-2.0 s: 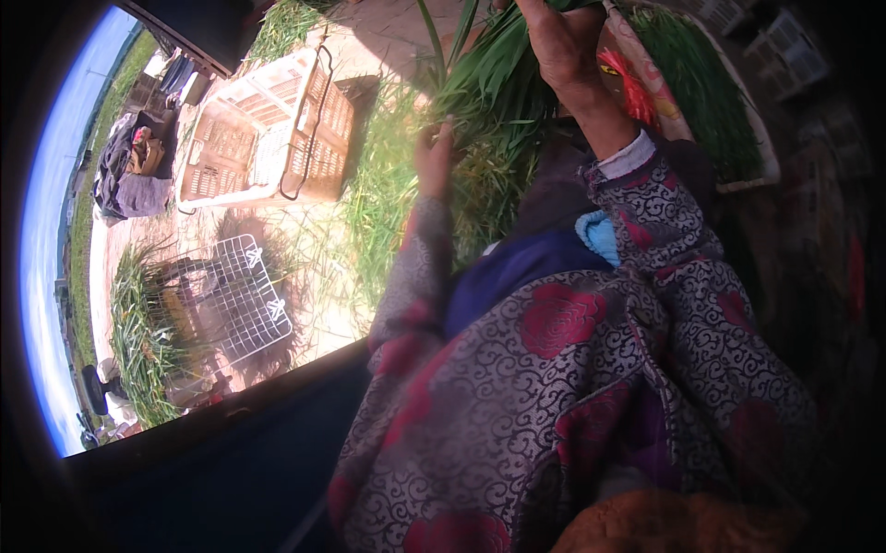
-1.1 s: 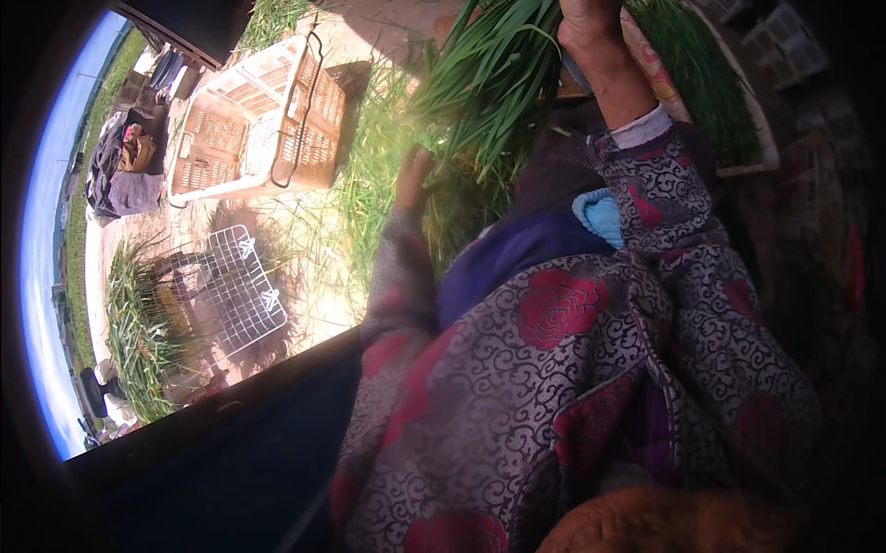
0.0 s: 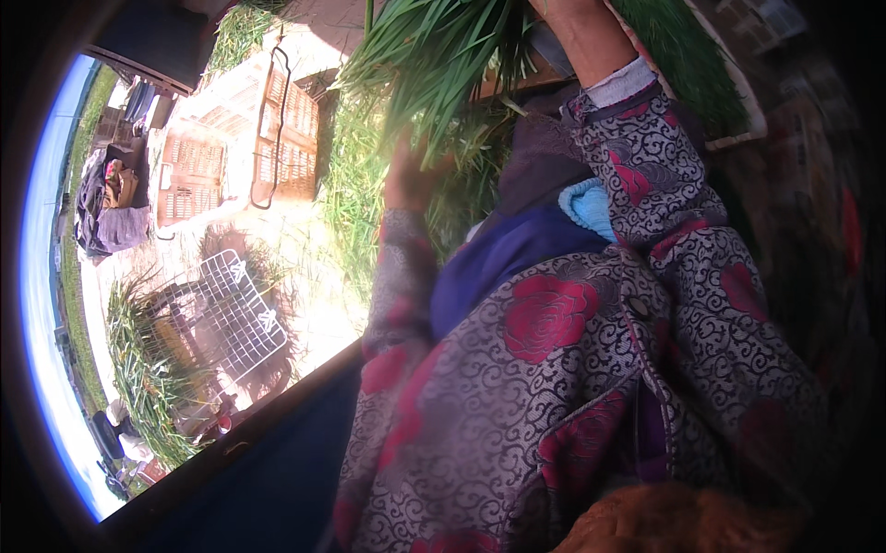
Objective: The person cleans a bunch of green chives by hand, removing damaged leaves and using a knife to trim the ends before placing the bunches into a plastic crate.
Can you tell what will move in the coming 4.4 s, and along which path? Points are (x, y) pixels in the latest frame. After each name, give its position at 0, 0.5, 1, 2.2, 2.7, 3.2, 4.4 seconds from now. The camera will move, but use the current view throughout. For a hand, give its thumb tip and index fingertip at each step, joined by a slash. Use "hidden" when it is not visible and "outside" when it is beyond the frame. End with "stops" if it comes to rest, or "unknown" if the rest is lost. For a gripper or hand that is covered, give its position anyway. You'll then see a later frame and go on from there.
bunch of green chives: (443, 48) (409, 43) (412, 54) hidden (433, 91) hidden (448, 94)
left hand: (409, 147)/(414, 129) (492, 101)/(499, 114) (481, 136)/(484, 142) (464, 184)/(469, 207) (338, 196)/(377, 179) (423, 256)/(414, 259) (428, 206)/(437, 203)

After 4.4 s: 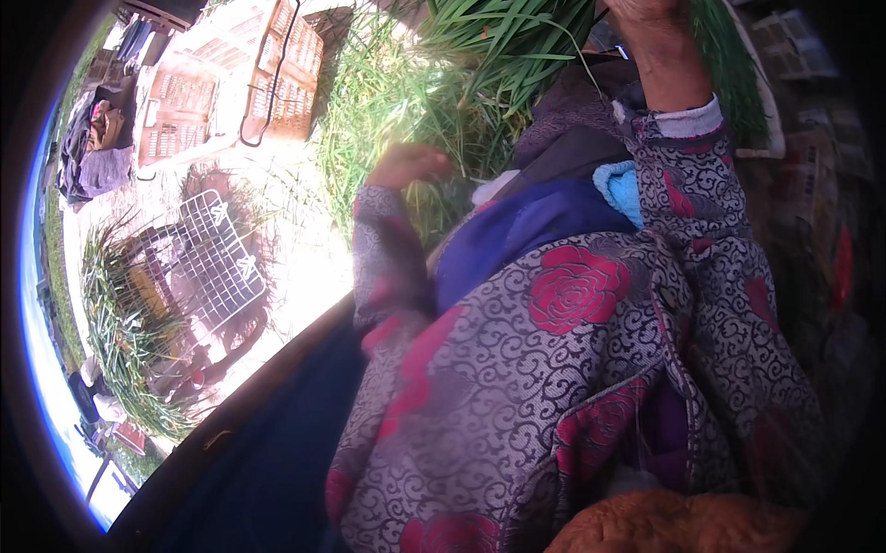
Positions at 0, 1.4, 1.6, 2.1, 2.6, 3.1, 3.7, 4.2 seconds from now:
bunch of green chives: (519, 35) (416, 96) (407, 109) (384, 105) (345, 126) (338, 130) (337, 149) (288, 198)
handful of damaged chive leaves: hidden hidden outside outside outside (400, 70) outside (426, 10)
left hand: (442, 156)/(450, 154) (465, 178)/(460, 160) (454, 182)/(448, 163) (443, 172)/(436, 157) (400, 192)/(396, 180) (395, 200)/(399, 177) (377, 219)/(390, 192) (323, 205)/(341, 184)

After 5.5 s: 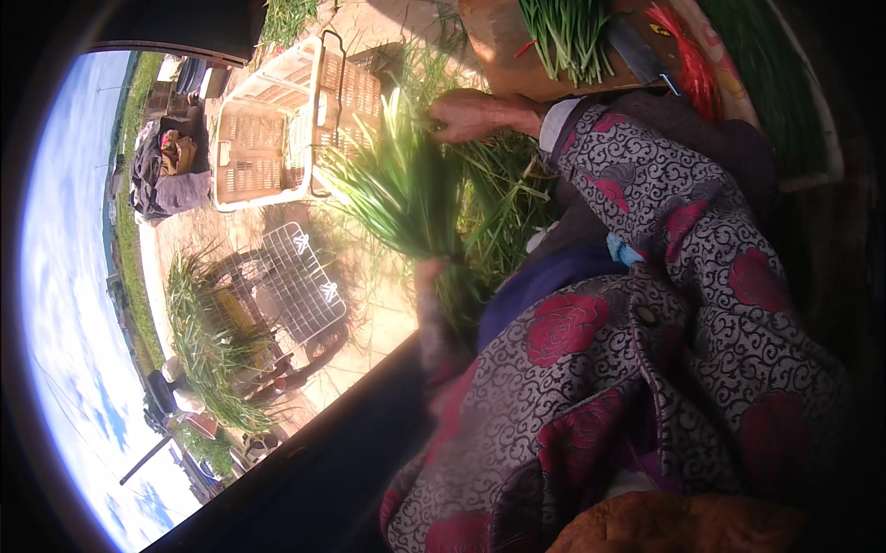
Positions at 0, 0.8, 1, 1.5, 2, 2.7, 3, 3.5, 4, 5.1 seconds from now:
bunch of green chives: (408, 200) (391, 208) (392, 215) (412, 196) (420, 203) (429, 206) (427, 206) (427, 205) (435, 198) (424, 197)
handful of damaged chive leaves: (432, 118) (437, 114) (446, 79) (449, 99) (422, 130) (421, 131) (421, 134) (463, 46) (428, 129) (451, 117)
left hand: (444, 264)/(450, 257) (437, 274)/(443, 266) (437, 276)/(443, 268) (445, 263)/(450, 255) (452, 254)/(456, 246) (462, 249)/(465, 240) (464, 247)/(466, 238) (459, 251)/(461, 241) (474, 244)/(472, 229) (471, 242)/(465, 229)
right hand: (437, 135)/(437, 126) (430, 119)/(440, 122) (423, 67)/(427, 79) (422, 80)/(429, 86) (417, 168)/(425, 154) (415, 157)/(441, 150) (415, 166)/(427, 165) (450, 14)/(441, 26) (418, 147)/(433, 148) (437, 132)/(446, 132)

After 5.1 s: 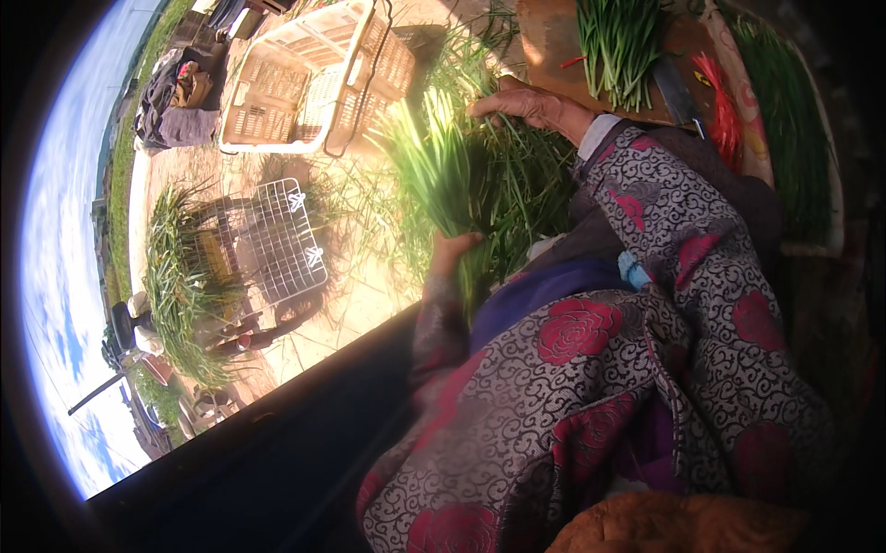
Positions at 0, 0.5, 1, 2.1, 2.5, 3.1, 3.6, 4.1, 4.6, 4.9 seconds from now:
bunch of green chives: (440, 177) (440, 181) (454, 171) (458, 166) (443, 172) (435, 178) (450, 165) (440, 157) (443, 165) (448, 161)
handful of damaged chive leaves: (487, 104) (474, 90) (476, 78) (479, 86) (479, 59) (504, 45) (473, 96) (474, 81) (502, 83) (477, 88)
left hand: (478, 231)/(474, 217) (476, 236)/(472, 219) (490, 230)/(487, 210) (479, 212)/(452, 192) (454, 224)/(432, 199) (440, 230)/(420, 198) (456, 220)/(440, 191) (447, 215)/(425, 178) (445, 227)/(424, 195) (443, 223)/(436, 192)
right hand: (471, 114)/(478, 117) (480, 103)/(494, 100) (462, 96)/(465, 96) (480, 102)/(482, 103) (478, 79)/(476, 73) (521, 27)/(513, 27) (466, 123)/(487, 121) (453, 89)/(458, 97) (478, 69)/(470, 77) (462, 99)/(471, 101)

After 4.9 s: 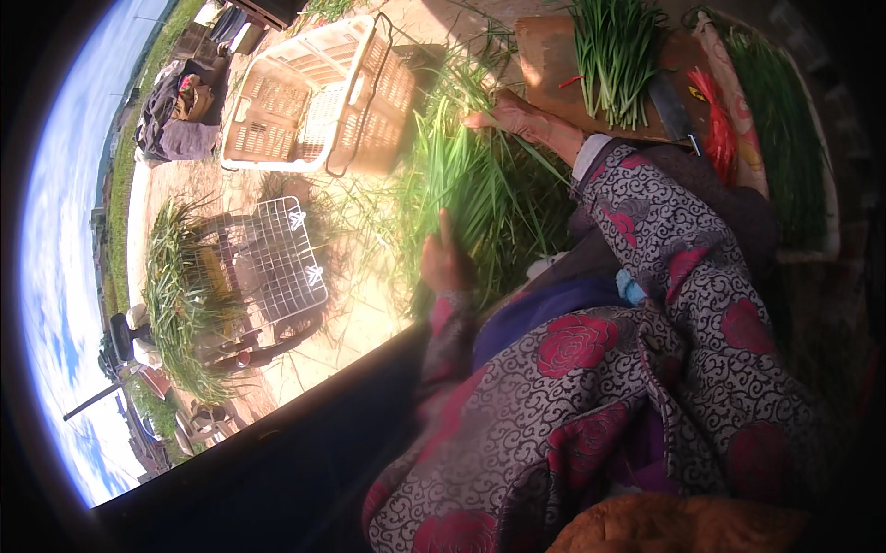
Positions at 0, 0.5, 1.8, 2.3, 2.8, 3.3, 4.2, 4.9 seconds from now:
bunch of green chives: (454, 180) (459, 187) (425, 200) (419, 203) (426, 196) (434, 190) (423, 190) (432, 188)
handful of damaged chive leaves: (485, 108) (527, 61) (488, 108) (556, 61) (485, 123) (502, 115) (525, 101) (547, 83)
left hand: (447, 241)/(442, 210) (448, 244)/(432, 214) (466, 275)/(472, 259) (468, 263)/(476, 248) (468, 253)/(479, 238) (466, 243)/(478, 229) (454, 248)/(469, 238) (460, 241)/(476, 232)
right hand: (470, 119)/(478, 120) (513, 39)/(497, 45) (487, 143)/(489, 136) (530, 33)/(512, 39) (457, 130)/(462, 133) (475, 100)/(474, 119) (479, 85)/(481, 95) (522, 68)/(514, 68)

